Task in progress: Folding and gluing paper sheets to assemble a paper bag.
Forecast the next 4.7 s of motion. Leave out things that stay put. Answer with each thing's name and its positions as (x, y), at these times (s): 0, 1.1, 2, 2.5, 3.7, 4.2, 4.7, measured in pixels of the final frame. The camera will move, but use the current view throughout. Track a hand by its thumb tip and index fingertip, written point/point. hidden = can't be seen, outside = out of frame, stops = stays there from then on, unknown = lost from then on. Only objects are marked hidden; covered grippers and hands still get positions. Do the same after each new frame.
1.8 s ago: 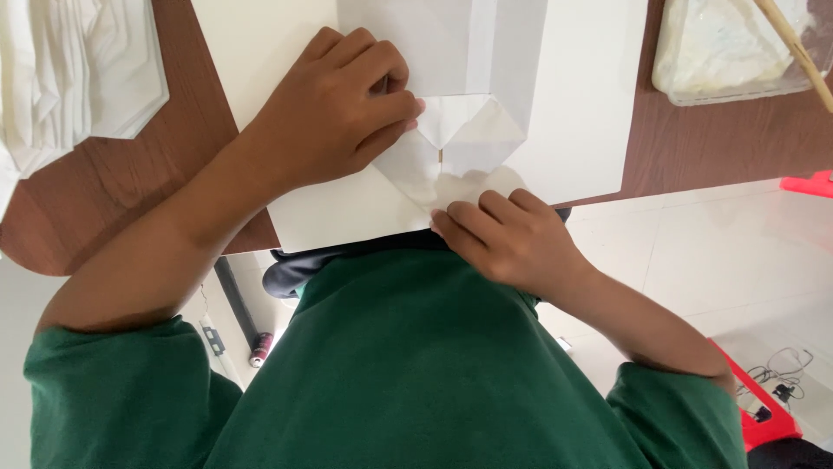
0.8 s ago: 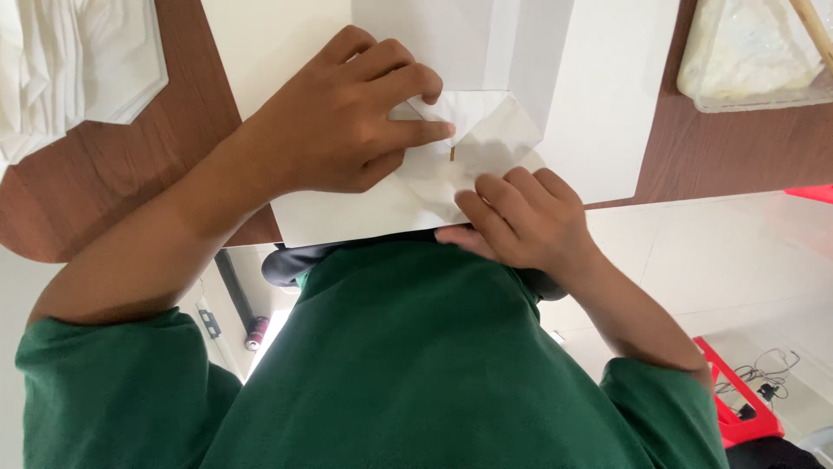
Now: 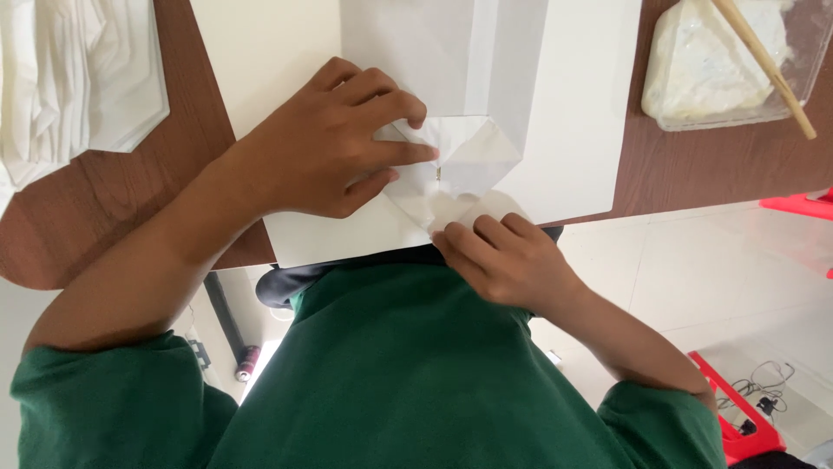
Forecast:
white folded paper bag: (442, 68) (437, 72) (432, 80) (431, 78) (430, 81) (432, 79) (451, 90)
left hand: (396, 166)/(428, 152) (426, 195)/(411, 161) (420, 188)/(436, 155) (414, 178)/(429, 147) (424, 183)/(411, 179) (440, 199)/(427, 189) (437, 261)/(424, 210)
right hand: (441, 234)/(449, 238) (465, 178)/(474, 179) (462, 166)/(480, 168) (433, 153)/(485, 132) (454, 208)/(457, 191) (481, 244)/(483, 252) (485, 215)/(466, 203)

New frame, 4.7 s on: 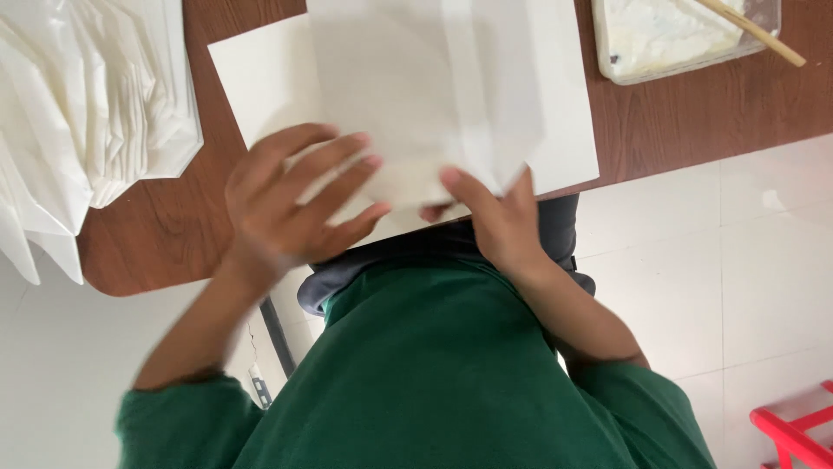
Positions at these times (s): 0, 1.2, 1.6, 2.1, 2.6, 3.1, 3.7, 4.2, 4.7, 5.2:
white folded paper bag: (423, 91) (565, 74) outside outside (240, 95) (16, 98) (52, 100) hidden hidden hidden
yellow cardboard template: hidden (86, 296) (319, 87) (394, 25) (424, 5) (424, 5) (424, 5) (414, 33) (408, 29) (415, 17)
left hand: (392, 204)/(373, 160) outside (182, 4)/outside outside (301, 243)/(288, 214) outside/(82, 219) (256, 186)/(239, 149) (309, 166)/(244, 105) (293, 151)/(275, 122) (266, 160)/(276, 145)
right hand: (440, 169)/(434, 171) (644, 115)/(639, 66) (733, 49)/(681, 86) (645, 103)/(632, 142) (384, 191)/(372, 184) (209, 92)/(221, 114) (339, 48)/(348, 56) (449, 192)/(455, 125) (498, 141)/(480, 144) (502, 144)/(495, 156)

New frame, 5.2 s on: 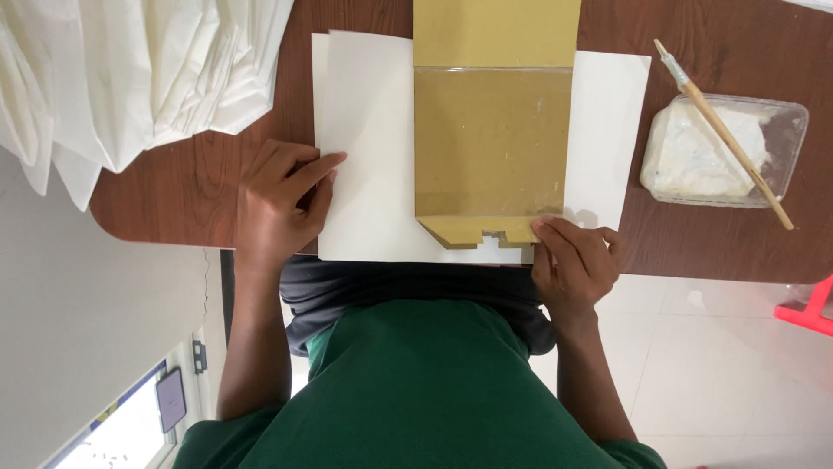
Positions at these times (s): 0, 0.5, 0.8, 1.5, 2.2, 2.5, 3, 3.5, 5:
yellow cardboard template: (493, 76) (510, 50) (509, 53) (506, 54) (507, 45) stops
white paper sheet: (404, 154) (414, 151) (416, 152) (416, 153) (416, 151) (415, 152) (413, 153) (485, 123) (490, 167)
left hand: (327, 166)/(344, 158) (324, 160)/(338, 150) (325, 161)/(337, 150) (328, 160)/(338, 148) (328, 162)/(338, 150) (327, 160)/(336, 151) (348, 185)/(366, 189) (538, 176)/(545, 168) (511, 206)/(535, 119)
right hand: (543, 220)/(533, 229) (548, 185)/(544, 190) (541, 200)/(534, 197) (505, 215)/(499, 190) (508, 214)/(503, 189) (506, 215)/(503, 192) (507, 213)/(504, 189) (514, 221)/(539, 174) (568, 203)/(564, 176)

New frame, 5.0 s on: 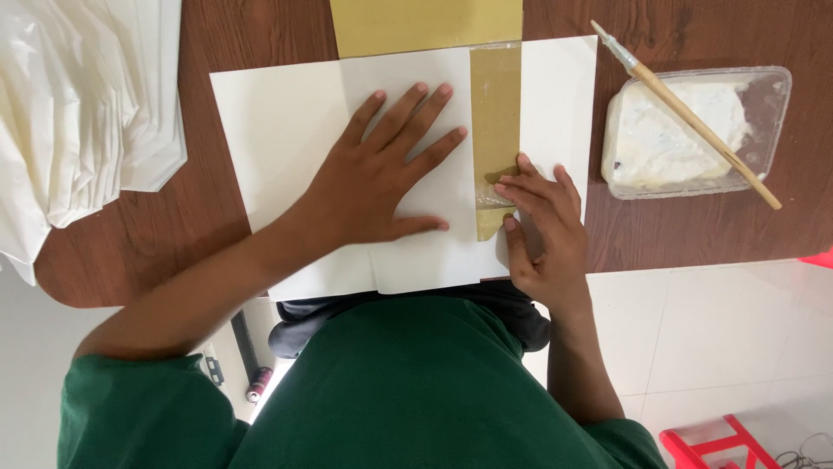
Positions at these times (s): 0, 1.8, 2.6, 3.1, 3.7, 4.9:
white paper sheet: (436, 176) (437, 195) (448, 197) (432, 197) (431, 188) (432, 173)
right hand: (514, 214)/(502, 189) (516, 253)/(546, 209) (499, 249)/(529, 205) (499, 242)/(507, 253) (453, 241)/(471, 261) (463, 320)/(450, 281)

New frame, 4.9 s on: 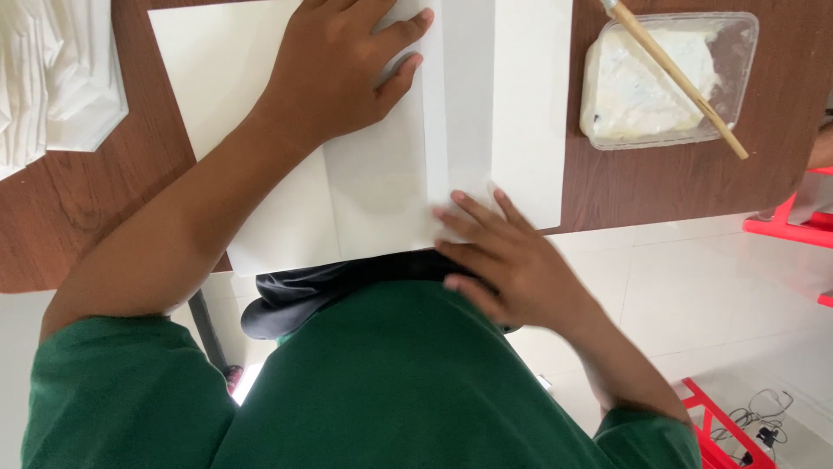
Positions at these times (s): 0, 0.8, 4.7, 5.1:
white paper sheet: (410, 124) (406, 127) (402, 98) (402, 98)
wooden glue brush: (666, 63) (666, 63) (770, 185) outside
left hand: (413, 51)/(422, 19) (415, 44)/(406, 23) (398, 111)/(394, 8) (579, 169)/(597, 35)
right hand: (448, 280)/(434, 239) (452, 176)/(443, 124) (713, 83)/(705, 79) outside

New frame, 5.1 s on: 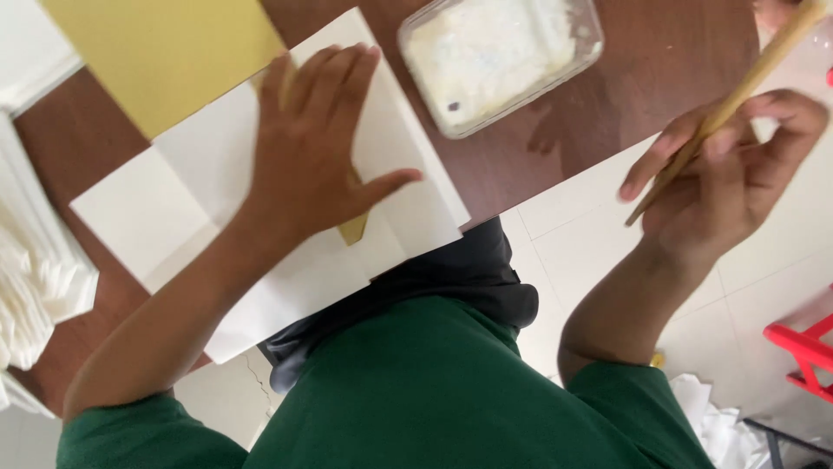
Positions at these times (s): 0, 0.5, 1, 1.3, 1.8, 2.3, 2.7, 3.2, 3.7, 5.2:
wooden glue brush: (742, 91) (764, 182) (637, 233) (642, 254) (643, 230) (604, 259) (638, 260) (711, 214) (642, 149) (271, 81)
clear plastic tub of white glue: (501, 55) (514, 66) (517, 81) (514, 75) (516, 74) (521, 71) (518, 74) (513, 69) (494, 63) (494, 63)
left hand: (429, 171)/(371, 54) (514, 137)/(461, 20) (506, 133)/(471, 50) (507, 137)/(469, 42) (493, 147)/(471, 43) (506, 140)/(470, 42) (492, 161)/(468, 39) (492, 163)/(458, 20) (270, 156)/(233, 128) (306, 241)/(215, 123)
right hand: (716, 123)/(747, 115) (749, 185)/(743, 168) (608, 194)/(597, 182) (608, 245)/(618, 221) (592, 196)/(598, 179) (554, 211)/(538, 192) (602, 216)/(575, 208) (674, 180)/(657, 170) (681, 150)/(640, 147) (211, 125)/(276, 137)

